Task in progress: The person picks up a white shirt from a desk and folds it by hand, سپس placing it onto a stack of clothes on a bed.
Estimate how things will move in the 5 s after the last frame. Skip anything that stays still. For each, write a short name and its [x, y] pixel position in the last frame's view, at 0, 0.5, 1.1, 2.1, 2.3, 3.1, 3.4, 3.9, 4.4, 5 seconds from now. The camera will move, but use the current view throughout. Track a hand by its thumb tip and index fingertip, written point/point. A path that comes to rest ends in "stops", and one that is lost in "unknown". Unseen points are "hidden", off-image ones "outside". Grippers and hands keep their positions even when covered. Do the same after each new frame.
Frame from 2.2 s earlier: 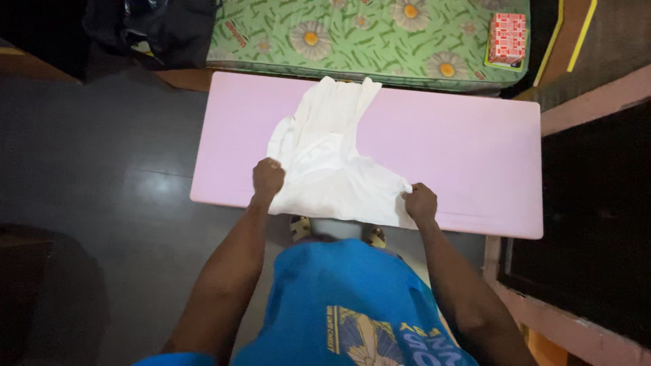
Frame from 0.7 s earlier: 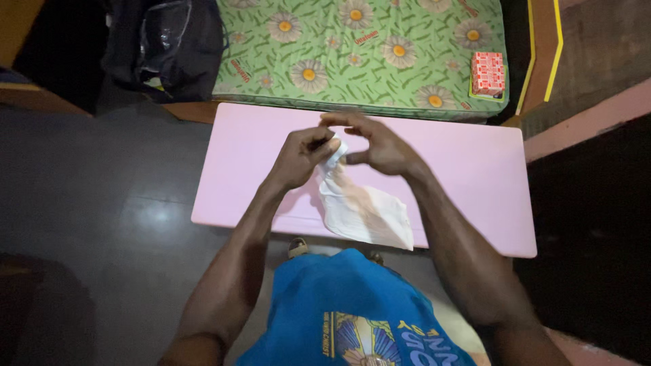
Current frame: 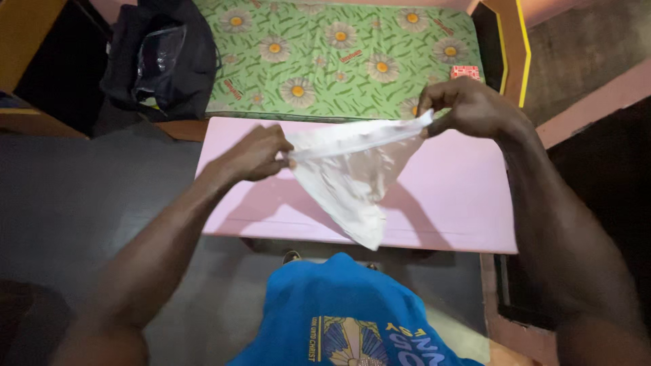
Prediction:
white boxer shorts: [354, 171] [346, 124] [342, 127] [349, 157] [341, 163] [346, 157] [352, 155] [362, 160] [355, 174] [352, 182]
left hand: [296, 167]/[293, 159] [266, 109]/[256, 105] [257, 82]/[257, 76] [298, 97]/[289, 98] [339, 109]/[335, 112] [321, 156]/[303, 115] [329, 163]/[325, 131] [341, 162]/[337, 163] [331, 178]/[336, 184] [318, 177]/[327, 182]
right hand: [421, 130]/[420, 118] [431, 129]/[434, 113] [437, 99]/[457, 102] [407, 97]/[410, 97] [366, 109]/[369, 108] [375, 121]/[374, 112] [382, 120]/[379, 108] [381, 126]/[378, 115] [374, 149]/[370, 142] [381, 159]/[377, 150]

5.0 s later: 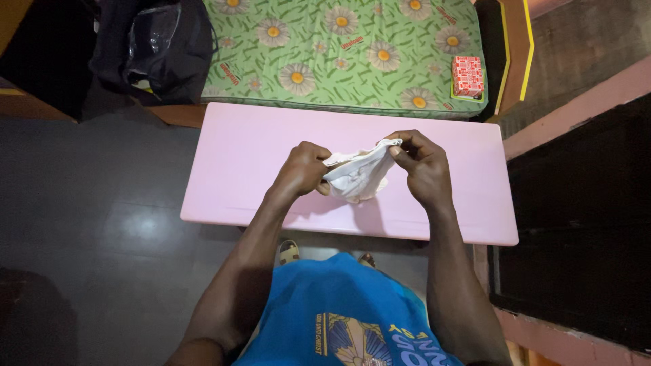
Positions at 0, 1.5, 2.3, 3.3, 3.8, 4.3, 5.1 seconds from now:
white boxer shorts: [359, 173] [354, 172] [291, 188] [331, 188] [352, 189] [266, 199] [117, 260]
left hand: [324, 167]/[333, 173] [355, 153]/[354, 115] [310, 187]/[325, 190] [307, 156]/[336, 156] [291, 171]/[336, 167] [250, 207]/[283, 185] [129, 262]/[130, 237]
right hand: [390, 150]/[386, 141] [358, 149]/[376, 139] [224, 229]/[229, 212] [375, 161]/[371, 169] [380, 169]/[379, 164] [276, 240]/[270, 213] [40, 229]/[24, 219]

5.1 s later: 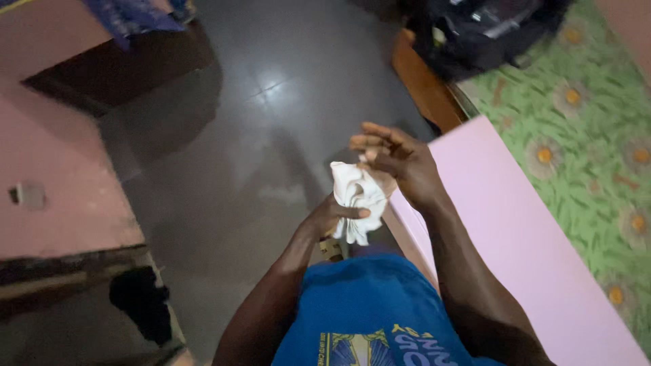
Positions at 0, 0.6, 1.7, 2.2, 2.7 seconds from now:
white boxer shorts: [357, 198] [256, 62] outside outside outside
left hand: [371, 218]/[374, 187] [228, 49]/[249, 36] outside outside outside
right hand: [378, 154]/[371, 131] [285, 77]/[283, 77] outside outside outside

